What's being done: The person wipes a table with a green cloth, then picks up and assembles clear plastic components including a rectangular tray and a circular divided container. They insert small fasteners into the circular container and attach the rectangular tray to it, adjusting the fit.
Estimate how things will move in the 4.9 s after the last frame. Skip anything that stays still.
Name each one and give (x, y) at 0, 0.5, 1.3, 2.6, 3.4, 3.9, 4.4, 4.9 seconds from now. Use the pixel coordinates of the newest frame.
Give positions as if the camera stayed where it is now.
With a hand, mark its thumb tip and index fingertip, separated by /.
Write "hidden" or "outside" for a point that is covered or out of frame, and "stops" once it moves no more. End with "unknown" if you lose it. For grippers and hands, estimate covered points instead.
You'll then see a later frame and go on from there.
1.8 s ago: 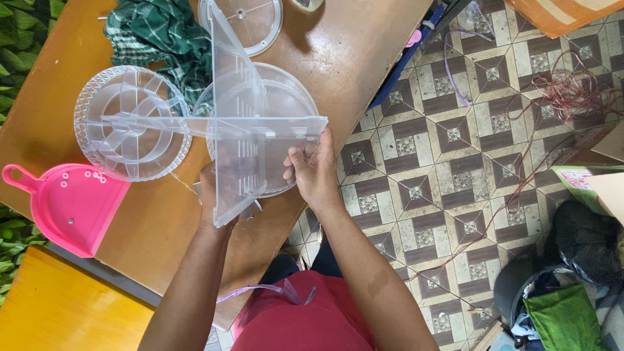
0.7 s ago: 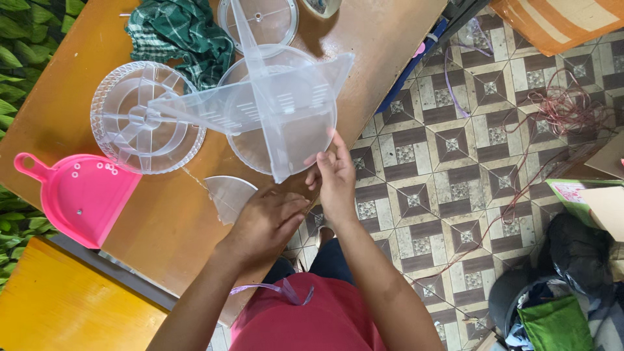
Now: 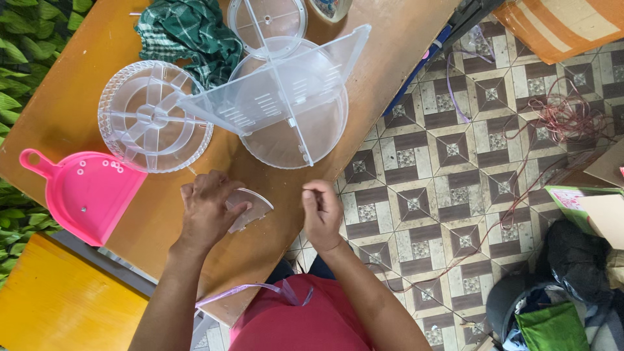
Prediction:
clear plastic cross-divider organizer with round base: (284, 93) (284, 93) (269, 120) (263, 119) (269, 117) stops
clear quarter-circle plastic tray: (248, 208) (255, 203) (301, 171) (305, 167) (300, 152) stops
small white ring fastener: (117, 167) (117, 167) (117, 167) (117, 167) (117, 167) (156, 182) (193, 196) (245, 164)
left hand: (247, 209)/(241, 187) (257, 197)/(251, 178) (250, 179)/(249, 170) (270, 195)/(266, 190) (130, 173)/(125, 169) (118, 169)/(113, 172) (203, 192)/(199, 191) (251, 163)/(250, 158)
right hand: (306, 189)/(305, 184) (268, 210)/(271, 198) (309, 181)/(316, 168) (293, 166)/(308, 155) (270, 206)/(267, 217) (234, 211)/(238, 212) (285, 200)/(285, 204) (310, 154)/(343, 123)

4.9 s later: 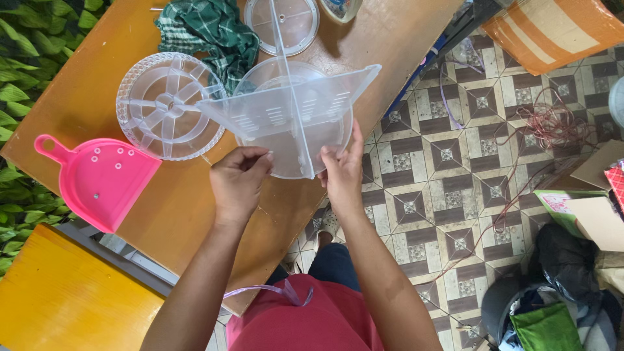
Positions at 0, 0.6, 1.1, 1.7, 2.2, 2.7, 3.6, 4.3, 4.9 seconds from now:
small white ring fastener: (118, 166) (118, 166) (118, 166) (118, 166) (118, 166) (118, 166) hidden (271, 166) hidden
left hand: (268, 157)/(267, 152) (286, 130)/(286, 127) (287, 130)/(288, 125) (280, 140)/(283, 134) (282, 134)/(279, 126) (223, 180)/(218, 174) (129, 174)/(126, 172) (267, 168)/(263, 163) (284, 161)/(287, 155)
right hand: (326, 149)/(357, 121) (319, 146)/(354, 106) (320, 146)/(357, 102) (315, 144)/(353, 104) (311, 143)/(352, 104) (327, 191)/(328, 186) (265, 209)/(265, 206) (344, 146)/(371, 123) (322, 141)/(349, 108)

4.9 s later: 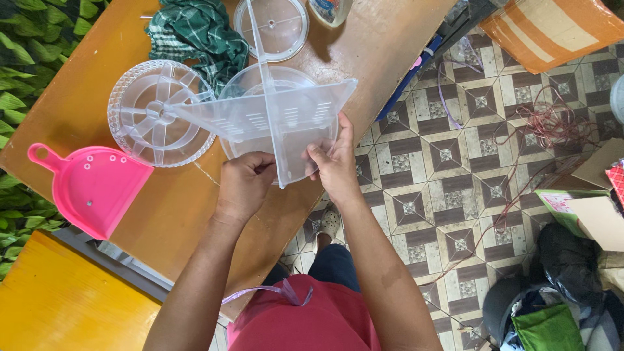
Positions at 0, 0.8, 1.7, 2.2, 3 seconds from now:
clear plastic cross-divider organizer with round base: (273, 114) (268, 118) (264, 122) (263, 119) (253, 138)
clear quarter-circle plastic tray: (306, 150) (299, 154) (295, 160) (293, 156) (264, 173)
left hand: (272, 167)/(275, 160) (261, 178)/(263, 171) (264, 192)/(262, 180) (272, 200)/(263, 183) (232, 189)/(229, 183)
right hand: (310, 145)/(337, 111) (302, 152)/(334, 121) (297, 156)/(329, 129) (301, 167)/(338, 127) (289, 199)/(308, 175)

